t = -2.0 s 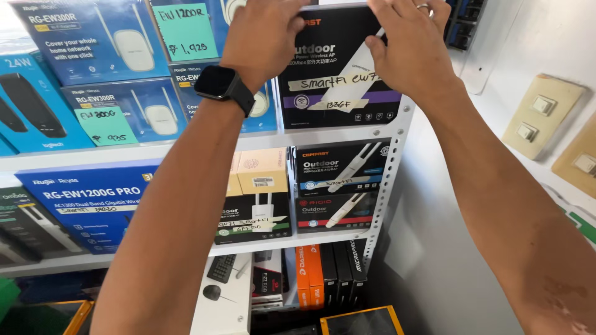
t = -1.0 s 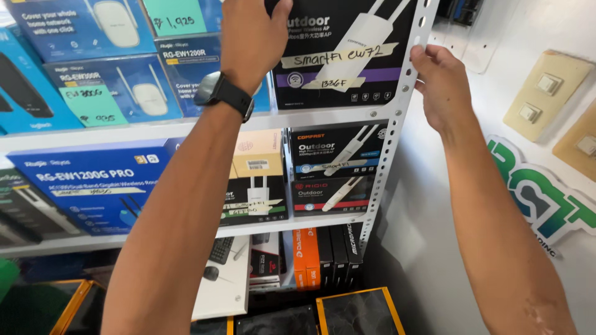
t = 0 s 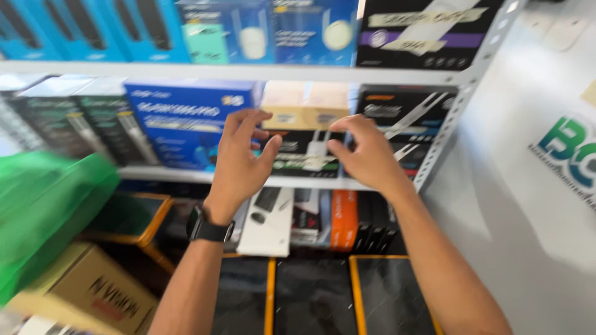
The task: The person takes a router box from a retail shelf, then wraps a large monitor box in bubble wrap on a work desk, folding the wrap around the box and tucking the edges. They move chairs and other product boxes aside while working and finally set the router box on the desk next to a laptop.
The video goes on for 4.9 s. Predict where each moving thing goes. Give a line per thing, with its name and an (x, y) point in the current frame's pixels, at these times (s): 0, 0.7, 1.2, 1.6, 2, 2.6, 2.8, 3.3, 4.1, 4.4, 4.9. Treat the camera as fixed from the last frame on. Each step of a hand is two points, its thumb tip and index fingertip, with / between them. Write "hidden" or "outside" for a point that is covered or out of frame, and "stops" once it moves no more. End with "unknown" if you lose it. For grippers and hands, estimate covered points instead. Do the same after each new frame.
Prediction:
left hand: (277, 140)/(270, 113) outside outside outside unknown
right hand: (330, 145)/(335, 130) outside outside outside unknown

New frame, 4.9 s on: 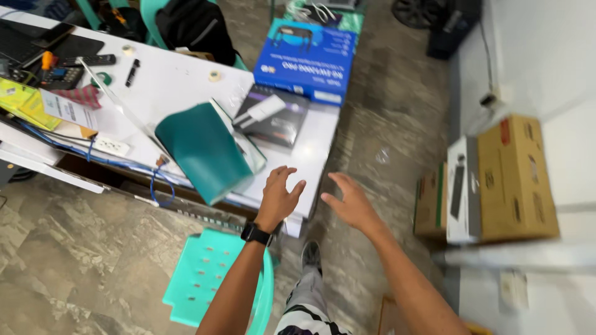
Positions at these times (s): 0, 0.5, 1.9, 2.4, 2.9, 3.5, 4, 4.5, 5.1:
black and purple router box: (272, 116) (272, 116) (240, 93) (285, 56) (267, 58) (267, 58) hidden hidden hidden
left hand: (303, 183)/(294, 169) (280, 123)/(269, 109) (214, 80)/(197, 83) (289, 62)/(271, 49) (322, 35)/(304, 24) outside outside outside outside
right hand: (325, 197)/(332, 176) (305, 126)/(307, 114) (260, 77)/(269, 68) (300, 72)/(305, 56) (329, 35)/(328, 26) outside outside outside outside

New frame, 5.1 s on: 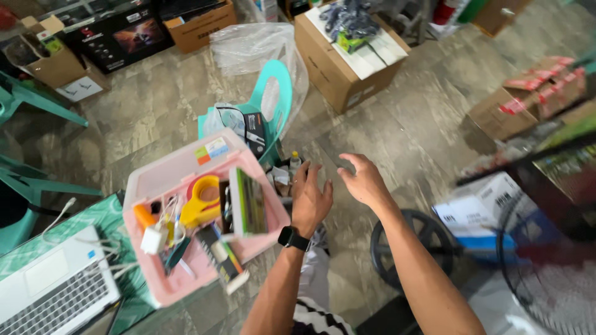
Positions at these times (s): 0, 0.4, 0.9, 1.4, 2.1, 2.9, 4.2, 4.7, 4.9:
bubble wrap sheet: (256, 56) (256, 56) (256, 56) (256, 56) (256, 56) (256, 56) (256, 56) (256, 56) (259, 68)
left hand: (328, 183)/(318, 165) (320, 109)/(310, 98) (302, 60)/(291, 52) (272, 27)/(262, 22) outside outside outside (251, 2)/(268, 3) (246, 3)/(263, 7)
right hand: (340, 169)/(342, 154) (334, 99)/(334, 89) (317, 42)/(312, 35) (273, 13)/(266, 7) outside outside (243, 38)/(256, 42) (267, 50)/(275, 60) (256, 47)/(261, 56)

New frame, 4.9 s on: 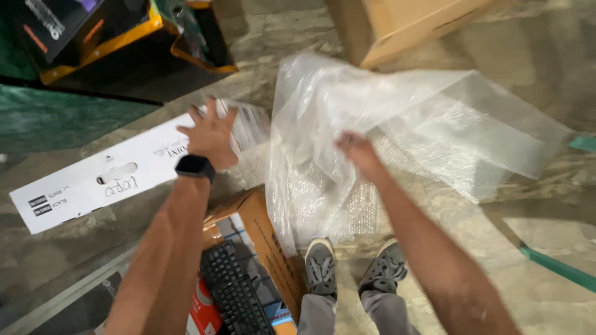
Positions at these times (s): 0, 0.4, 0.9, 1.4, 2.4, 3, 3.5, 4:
bubble wrap sheet: (372, 140) (391, 170) (442, 202) (434, 247) stops
teal plastic chair: (568, 265) (568, 265) (568, 265) (568, 265) outside outside outside outside
left hand: (227, 157)/(234, 109) (319, 174)/(337, 140) (413, 219)/(456, 191) (573, 314)/outside outside outside outside outside
right hand: (335, 142)/(343, 132) (377, 224)/(383, 216) (501, 280)/(487, 271) outside/(579, 326) outside outside outside outside

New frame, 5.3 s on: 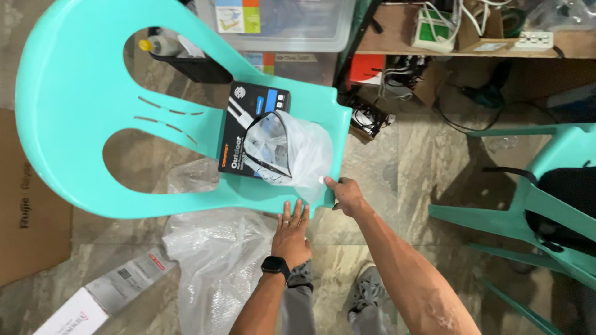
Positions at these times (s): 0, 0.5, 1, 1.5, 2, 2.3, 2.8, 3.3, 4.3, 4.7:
teal plastic chair: (214, 135) (290, 128) (299, 128) (296, 129) outside stops
left hand: (305, 242)/(306, 206) (366, 241)/(370, 209) (343, 221)/(341, 193) (349, 225)/(345, 202) (561, 120)/(572, 95) outside outside outside outside outside
right hand: (327, 177)/(329, 183) (391, 175)/(393, 181) (380, 211)/(376, 178) (387, 202)/(384, 174) outside outside outside outside outside outside

